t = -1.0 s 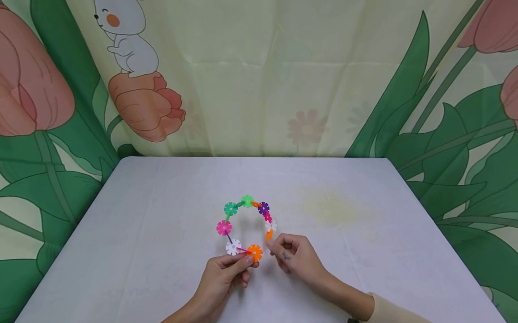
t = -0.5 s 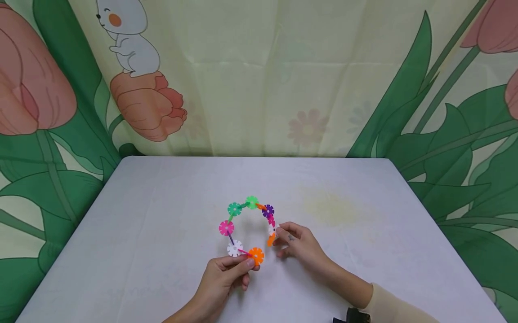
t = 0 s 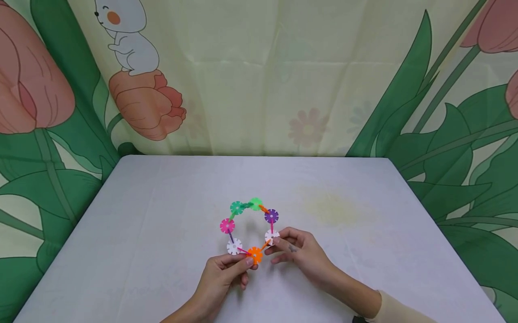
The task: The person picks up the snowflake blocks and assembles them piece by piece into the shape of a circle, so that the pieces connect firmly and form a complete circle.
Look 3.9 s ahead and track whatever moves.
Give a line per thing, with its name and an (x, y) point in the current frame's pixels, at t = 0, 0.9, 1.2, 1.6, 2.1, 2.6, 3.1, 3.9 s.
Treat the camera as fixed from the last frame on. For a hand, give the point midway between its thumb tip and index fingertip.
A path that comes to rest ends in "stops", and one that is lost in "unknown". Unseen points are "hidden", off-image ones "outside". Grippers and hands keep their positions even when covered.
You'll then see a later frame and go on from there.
ring of colorful snowflake blocks: (249, 230) (249, 229) (250, 230) (250, 229) (251, 230) (256, 226) (260, 225) (262, 226)
left hand: (257, 259) (255, 258) (255, 258) (255, 258) (256, 258) (240, 237) (243, 232) (245, 235)
right hand: (273, 243) (271, 246) (269, 245) (269, 246) (269, 247) (275, 241) (280, 237) (282, 234)

